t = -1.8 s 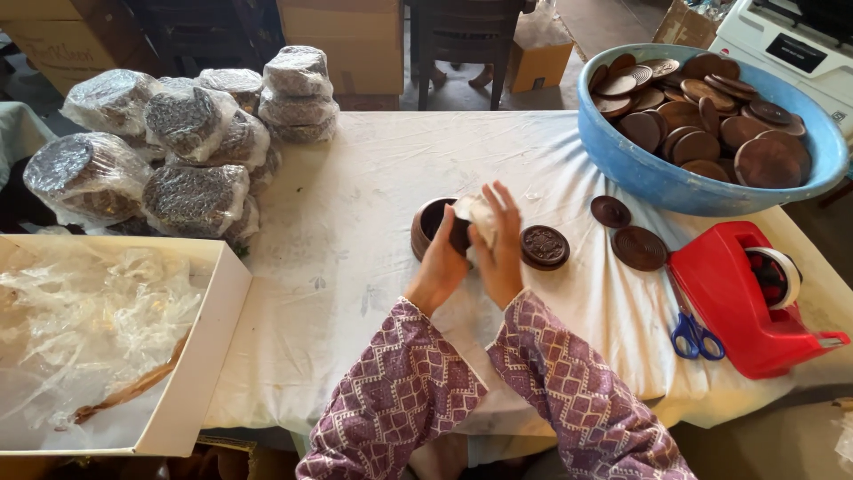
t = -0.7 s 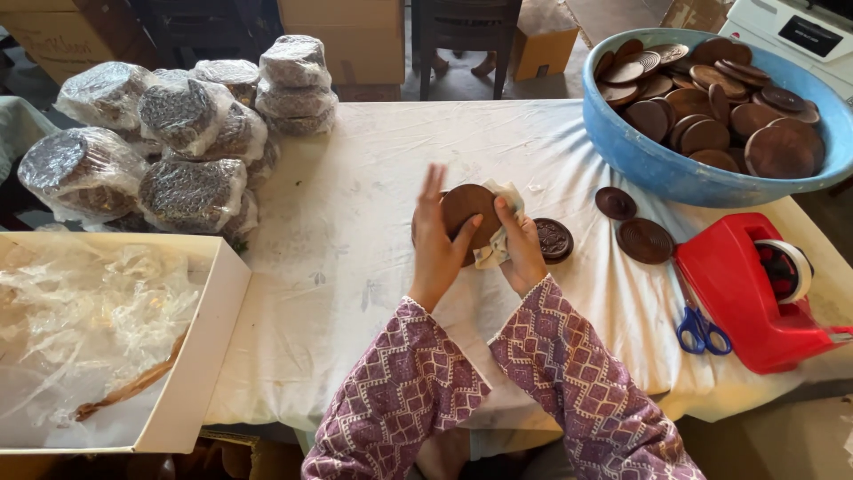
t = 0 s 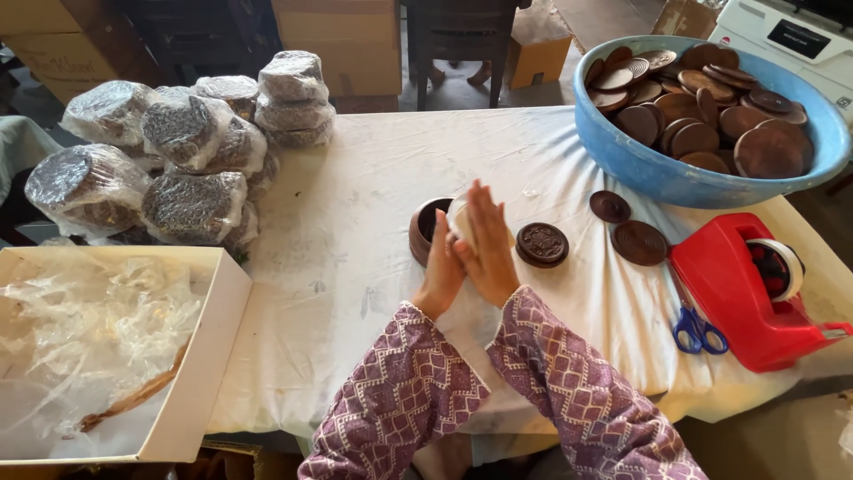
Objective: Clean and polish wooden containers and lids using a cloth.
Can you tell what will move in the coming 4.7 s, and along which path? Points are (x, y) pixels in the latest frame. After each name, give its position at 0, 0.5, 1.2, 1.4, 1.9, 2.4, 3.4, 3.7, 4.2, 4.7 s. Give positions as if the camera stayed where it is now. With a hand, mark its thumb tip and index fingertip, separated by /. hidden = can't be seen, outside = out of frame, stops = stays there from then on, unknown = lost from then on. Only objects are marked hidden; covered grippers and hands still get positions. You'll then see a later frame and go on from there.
off-white polishing cloth: (462, 221) (503, 238) (508, 214) (509, 216) (459, 241) (474, 204) (523, 214) (480, 234) (501, 201) (496, 224)
large carved wooden lid: (473, 222) (487, 216) (465, 238) (475, 241) (467, 216) (472, 222) (480, 232) (482, 215) (502, 227) (470, 213)
left hand: (437, 215)/(478, 211) (524, 274)/(507, 207) (465, 223)/(450, 197) (461, 220)/(471, 203) (408, 210)/(464, 197) (462, 250)/(472, 199) (471, 222)/(479, 215) (431, 216)/(471, 207) (500, 266)/(496, 205) (504, 263)/(483, 198)
right hand: (456, 240)/(467, 191) (527, 198)/(482, 192) (484, 215)/(484, 205) (485, 216)/(487, 204) (429, 276)/(438, 210) (482, 230)/(486, 183) (497, 208)/(501, 205) (457, 237)/(461, 205) (522, 202)/(505, 169) (508, 202)/(482, 197)

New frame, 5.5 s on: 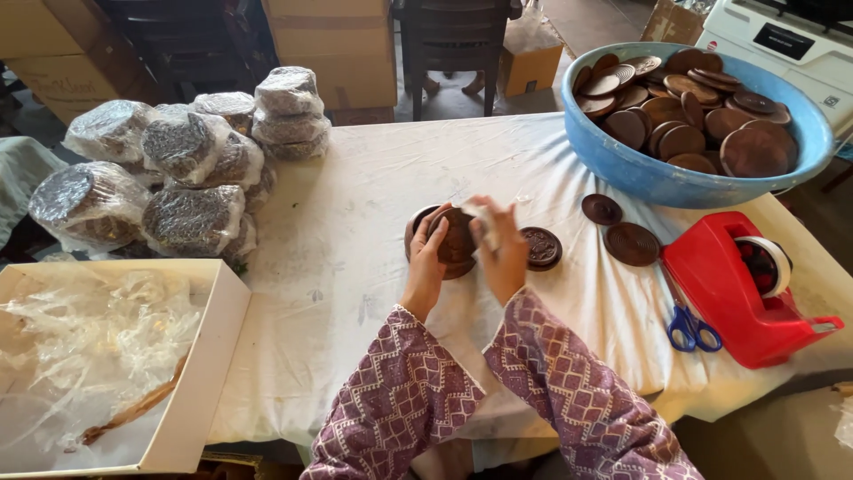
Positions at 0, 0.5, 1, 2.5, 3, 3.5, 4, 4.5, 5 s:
off-white polishing cloth: (484, 224) (468, 210) (482, 211) (470, 231) (490, 222) (497, 255) (500, 244) (510, 227) (506, 229)
large carved wooden lid: (453, 236) (463, 235) (476, 234) hidden (485, 235) (465, 229) (469, 225) (463, 226) (451, 231)
left hand: (443, 220)/(450, 205) (484, 256)/(478, 215) (495, 257)/(470, 198) (454, 245)/(496, 234) (515, 287)/(508, 222) (507, 271)/(487, 213) (483, 249)/(474, 209) (476, 245)/(447, 205) (477, 249)/(432, 198)
right hand: (479, 220)/(478, 201) (473, 240)/(482, 181) (495, 214)/(467, 205) (469, 229)/(466, 199) (526, 223)/(508, 194) (515, 214)/(469, 203) (504, 207)/(491, 206) (498, 212)/(501, 205) (487, 217)/(493, 211)

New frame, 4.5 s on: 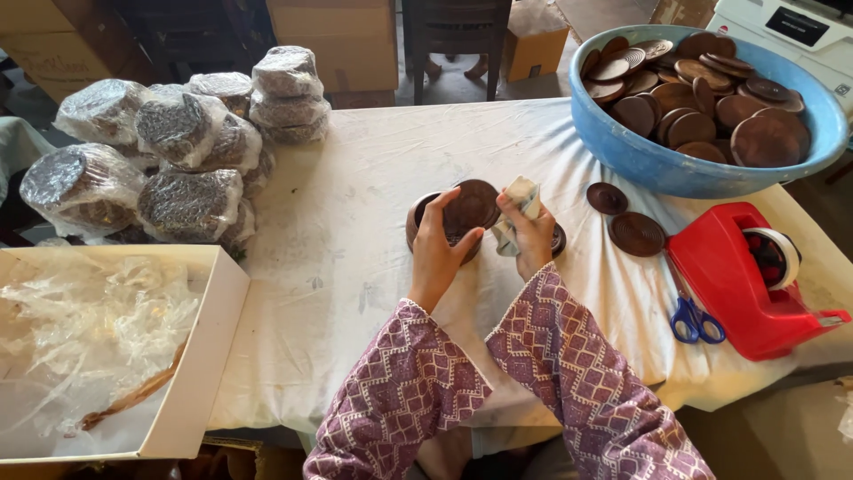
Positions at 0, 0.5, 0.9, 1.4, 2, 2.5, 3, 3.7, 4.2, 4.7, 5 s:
off-white polishing cloth: (516, 213) (511, 215) (517, 210) (526, 240) (522, 211) (500, 221) (523, 209) (495, 196) (456, 214) (449, 225) (472, 206)
large carved wooden lid: (471, 209) (459, 214) (449, 226) (449, 227) (437, 224) stops
medium carved wooden lid: (557, 241) (557, 241) (557, 241) (535, 227) (500, 218) (470, 227) (509, 217) (482, 229) (446, 222) (447, 214) (464, 232)
small carved wooden lid: hidden hidden hidden hidden (509, 212) (487, 223) (508, 230) (536, 239) stops
left hand: (482, 231)/(452, 189) (482, 235)/(437, 182) (470, 230)/(456, 207) (470, 226)/(457, 209) (501, 255)/(471, 193) (491, 260)/(464, 190) (494, 247)/(441, 185) (507, 252)/(480, 195) (418, 211)/(441, 183) (409, 203)/(437, 177) (431, 209)/(461, 189)
right hand: (503, 198)/(507, 191) (493, 203)/(499, 197) (503, 198)/(509, 192) (507, 249)/(538, 214) (494, 214)/(509, 193) (483, 223)/(477, 206) (494, 208)/(503, 186) (508, 200)/(492, 198) (462, 235)/(452, 214) (461, 246)/(453, 239) (482, 221)/(476, 204)

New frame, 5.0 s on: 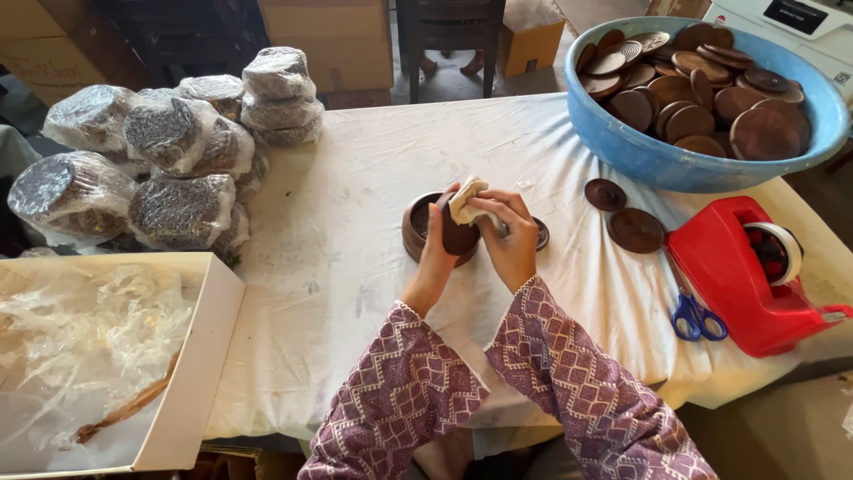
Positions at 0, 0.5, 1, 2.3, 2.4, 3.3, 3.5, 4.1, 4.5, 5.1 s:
off-white polishing cloth: (468, 200) (452, 220) (452, 206) (485, 211) (483, 204) (478, 192) (470, 182) (487, 207) (496, 204) (469, 193)
medium carved wooden lid: (457, 225) (442, 212) (448, 227) (466, 220) (460, 217) (469, 217) (483, 208) (454, 198) (455, 207) (464, 212)
left hand: (427, 204)/(457, 184) (411, 200)/(442, 176) (427, 211)/(454, 204) (489, 235)/(465, 186) (491, 235)/(441, 174) (445, 218)/(472, 194) (491, 242)/(487, 189) (453, 209)/(424, 172) (447, 208)/(453, 198) (454, 221)/(469, 201)
right hand: (479, 215)/(472, 198) (466, 238)/(456, 232) (456, 229)/(449, 210) (492, 203)/(479, 200) (491, 204)/(486, 202) (482, 211)/(484, 174) (514, 196)/(482, 187) (482, 204)/(478, 191) (482, 207)/(492, 184) (473, 217)/(483, 169)

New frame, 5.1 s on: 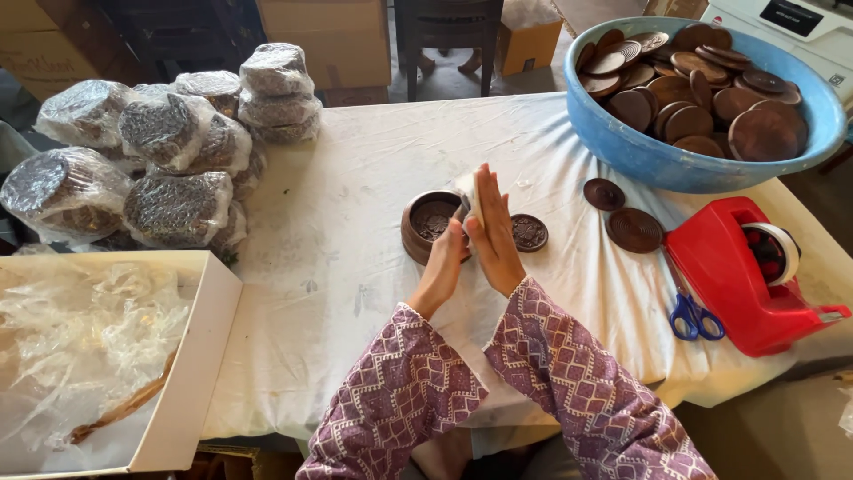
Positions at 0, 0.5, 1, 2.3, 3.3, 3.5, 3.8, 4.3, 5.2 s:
off-white polishing cloth: (468, 193) (490, 236) (499, 220) (456, 207) (496, 233) (500, 220) (463, 203) (442, 209) (441, 226)
medium carved wooden lid: (462, 212) (464, 201) (461, 206) (471, 207) (466, 201) (456, 212) (462, 215) (474, 220) (431, 233)
left hand: (453, 221)/(467, 201) (489, 244)/(477, 188) (449, 210)/(458, 200) (401, 220)/(459, 208) (467, 221)/(454, 180) (447, 210)/(448, 194) (439, 212)/(469, 199) (507, 263)/(489, 198) (405, 206)/(454, 199)
right hand: (472, 217)/(482, 169) (500, 197)/(472, 197) (489, 199)/(485, 200) (442, 242)/(433, 200) (498, 196)/(486, 200) (488, 204)/(487, 200) (457, 222)/(467, 184) (509, 194)/(469, 193) (437, 245)/(446, 198)

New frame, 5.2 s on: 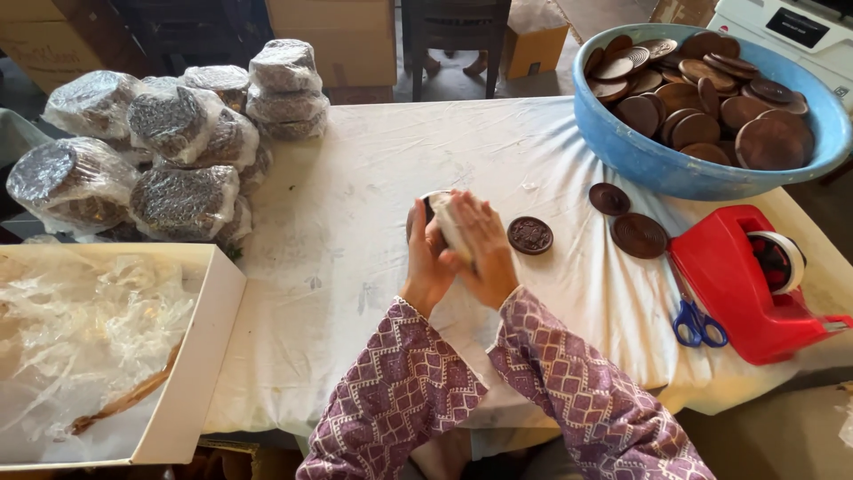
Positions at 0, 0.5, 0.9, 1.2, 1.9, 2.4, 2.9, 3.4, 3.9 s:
off-white polishing cloth: (450, 224) (452, 213) (492, 222) (516, 221) (529, 224) (498, 226) (514, 221) (505, 220) (523, 236)
medium carved wooden lid: (439, 232) (478, 224) (456, 215) (474, 219) (449, 214) (450, 216) (458, 219) stops
round wooden container: (429, 224) (429, 224) (429, 224) (429, 224) (429, 224) (454, 233) stops
left hand: (415, 204)/(463, 198) (522, 275)/(490, 199) (501, 249)/(473, 187) (496, 253)/(472, 186) (436, 202)/(416, 184) (428, 217)/(415, 198) (425, 217)/(409, 195) (433, 216)/(419, 199) (405, 204)/(398, 193)
right hand: (446, 243)/(456, 197) (514, 203)/(479, 186) (489, 213)/(474, 202) (499, 204)/(501, 192) (537, 198)/(529, 188) (478, 218)/(478, 215) (495, 208)/(498, 210) (492, 212)/(495, 212) (501, 239)/(525, 213)

